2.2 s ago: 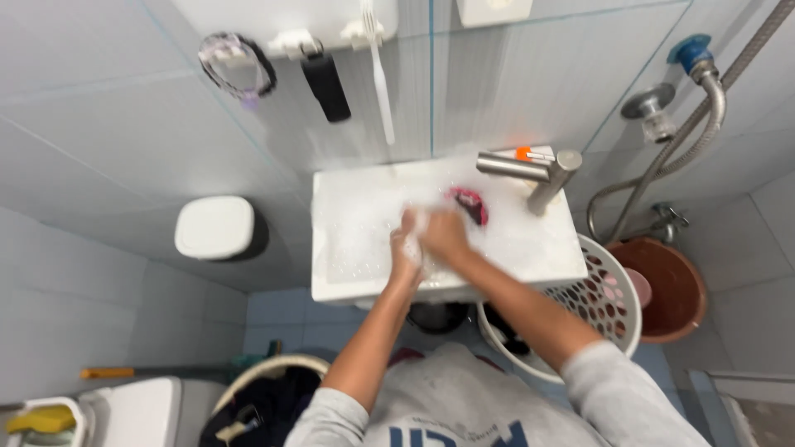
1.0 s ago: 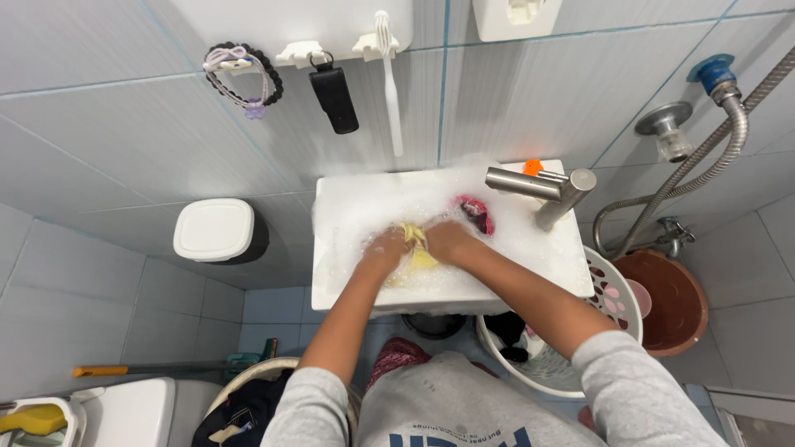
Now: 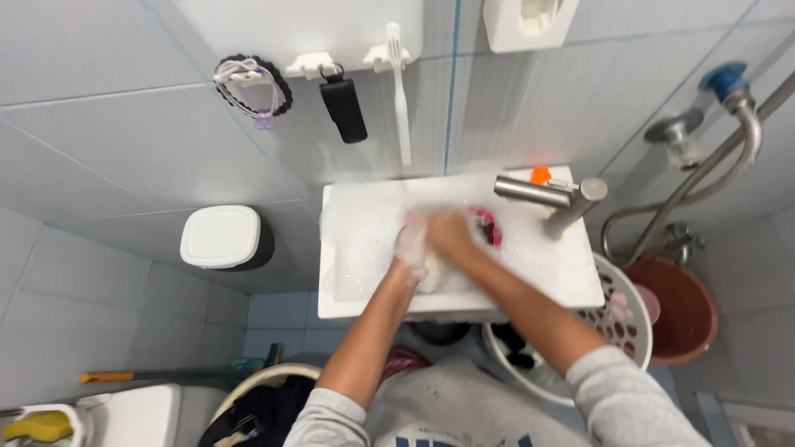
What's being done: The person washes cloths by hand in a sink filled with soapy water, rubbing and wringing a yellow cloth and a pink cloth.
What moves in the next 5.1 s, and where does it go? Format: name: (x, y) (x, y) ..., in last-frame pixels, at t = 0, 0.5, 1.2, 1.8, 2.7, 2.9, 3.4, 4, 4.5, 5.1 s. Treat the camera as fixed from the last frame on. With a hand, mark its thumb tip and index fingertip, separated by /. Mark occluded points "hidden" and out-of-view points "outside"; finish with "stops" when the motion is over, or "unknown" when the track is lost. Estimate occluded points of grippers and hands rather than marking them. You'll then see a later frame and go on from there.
yellow cloth: (429, 266) (420, 232) (420, 234) (412, 241) (426, 252) (409, 246) (410, 244) (413, 262) (410, 254) (411, 242)
left hand: (415, 209)/(434, 210) (391, 211)/(406, 216) (397, 209)/(404, 209) (415, 241)/(395, 231) (413, 211)/(420, 207) (410, 210)/(424, 214) (369, 221)/(356, 232) (409, 225)/(395, 239) (384, 252)/(372, 254) (392, 237)/(386, 223)
right hand: (418, 224)/(429, 230) (426, 198)/(425, 208) (422, 247)/(431, 243) (417, 245)/(428, 242) (396, 211)/(400, 208) (384, 227)/(384, 221) (440, 224)/(447, 225) (422, 216)/(404, 234) (427, 224)/(433, 223) (425, 229)/(431, 225)

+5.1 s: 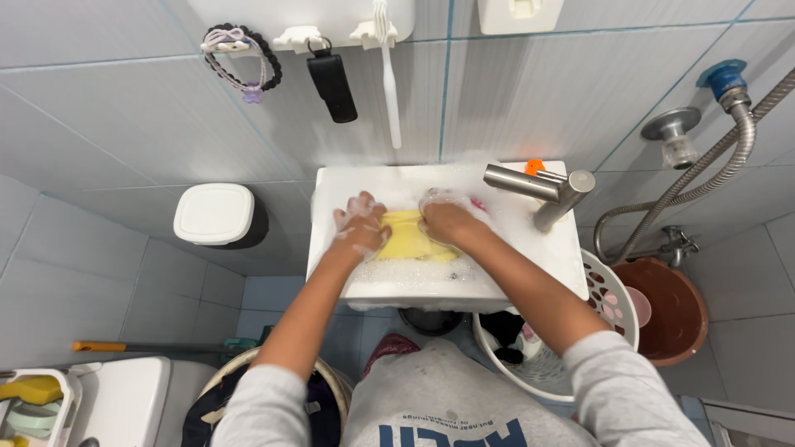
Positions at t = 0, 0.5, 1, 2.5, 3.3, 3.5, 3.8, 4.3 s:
yellow cloth: (409, 236) (424, 231) (415, 245) (420, 252) (392, 245) (411, 236) (407, 243) (416, 234)
left hand: (391, 229)/(385, 216) (381, 213)/(376, 206) (398, 207)/(416, 210) (407, 235)/(400, 226) (413, 204)/(424, 204) (388, 204)/(399, 203) (404, 208)/(408, 201) (382, 226)/(377, 223)
right hand: (423, 223)/(430, 221) (434, 208)/(436, 200) (405, 196)/(403, 182) (421, 233)/(413, 214) (386, 229)/(388, 209) (416, 205)/(424, 192) (394, 221)/(394, 183) (425, 207)/(425, 205)

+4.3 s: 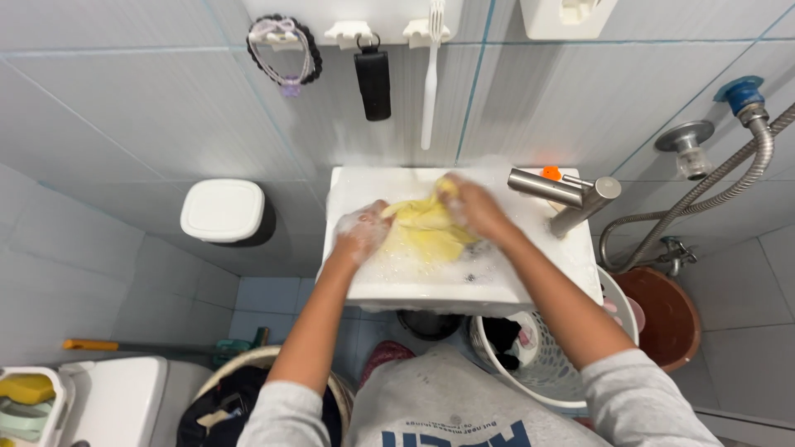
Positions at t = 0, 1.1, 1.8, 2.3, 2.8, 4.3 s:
yellow cloth: (427, 226) (427, 229) (429, 198) (418, 211) (422, 214) (412, 217)
left hand: (394, 216)/(387, 213) (419, 193)/(432, 198) (397, 217)/(397, 211) (361, 209)/(364, 197) (355, 219)/(360, 210) (362, 206)/(373, 201)
right hand: (438, 198)/(437, 197) (420, 196)/(416, 194) (442, 165)/(440, 166) (446, 189)/(455, 181) (454, 202)/(455, 195) (463, 192)/(448, 181)

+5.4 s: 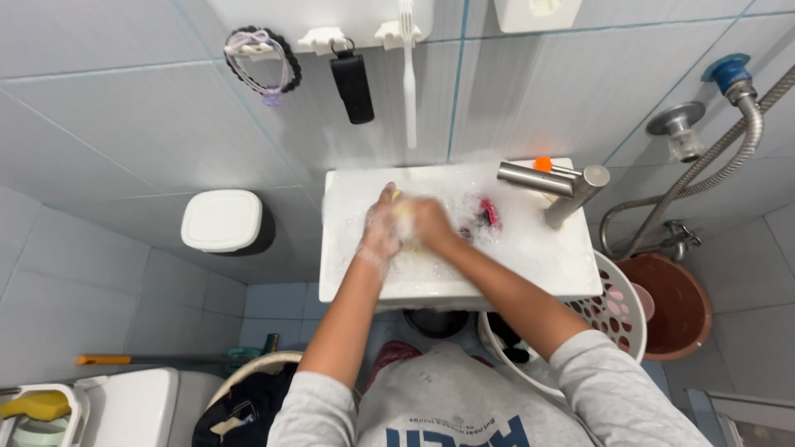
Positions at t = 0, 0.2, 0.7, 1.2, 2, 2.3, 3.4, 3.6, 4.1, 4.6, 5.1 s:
yellow cloth: (401, 214) (419, 226) (428, 211) (439, 206) (447, 201) (440, 206) (428, 229) (427, 228) (425, 224) (416, 217) (419, 237)
left hand: (390, 188)/(406, 196) (399, 194)/(406, 195) (428, 238)/(424, 222) (400, 224)/(403, 218) (437, 253)/(431, 229) (399, 218)/(397, 212) (390, 205)/(402, 206) (406, 197)/(422, 195) (407, 197)/(419, 200) (413, 186)/(420, 199) (418, 230)/(406, 226)
right hand: (395, 211)/(395, 212) (424, 192)/(420, 187) (416, 187)/(417, 183) (437, 176)/(440, 166) (447, 173)/(449, 162) (469, 167)/(471, 147) (429, 201)/(424, 206) (404, 212)/(405, 205) (429, 182)/(423, 182) (422, 214)/(423, 194) (428, 231)/(431, 218)

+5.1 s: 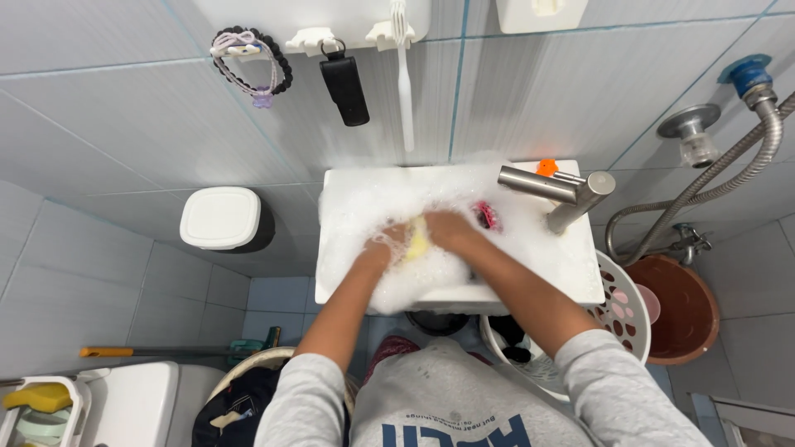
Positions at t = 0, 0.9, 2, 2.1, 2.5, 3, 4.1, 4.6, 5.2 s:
yellow cloth: (416, 240) (381, 248) (399, 221) (407, 221) (409, 228) (369, 252) (417, 215) (410, 212) (390, 224)
left hand: (415, 234)/(403, 229) (384, 205)/(403, 202) (375, 195)/(394, 191) (374, 202)/(389, 199) (390, 211)/(391, 221) (372, 210)/(392, 208) (403, 216)/(397, 199) (386, 209)/(391, 200) (397, 219)/(409, 215)
right hand: (425, 234)/(428, 221) (389, 246)/(385, 240) (414, 241)/(427, 235) (425, 229)/(442, 218) (426, 239)/(438, 221) (368, 221)/(372, 215) (426, 225)/(440, 229) (421, 195)/(423, 210) (394, 226)/(400, 221)

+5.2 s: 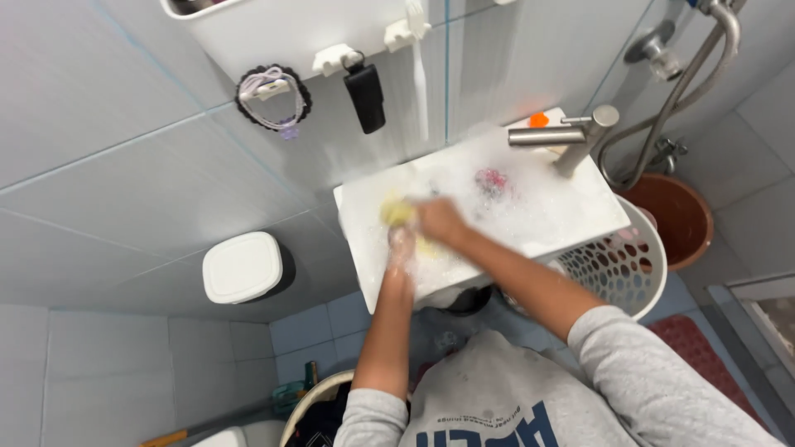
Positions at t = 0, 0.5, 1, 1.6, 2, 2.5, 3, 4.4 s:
yellow cloth: (405, 221) (436, 220) (433, 211) (443, 228) (438, 226) (432, 222) (445, 230) (447, 221)
left hand: (413, 213)/(420, 206) (432, 211)/(434, 202) (396, 184)/(408, 180) (423, 210)/(421, 192) (425, 211)/(419, 200) (412, 190)/(429, 184) (426, 198)/(441, 198) (431, 209)/(428, 211)
right hand: (408, 221)/(412, 215) (419, 203)/(414, 181) (470, 163)/(457, 162) (433, 184)/(440, 174) (429, 221)/(432, 198) (434, 181)/(436, 167) (433, 196)/(422, 190) (472, 151)/(453, 179)

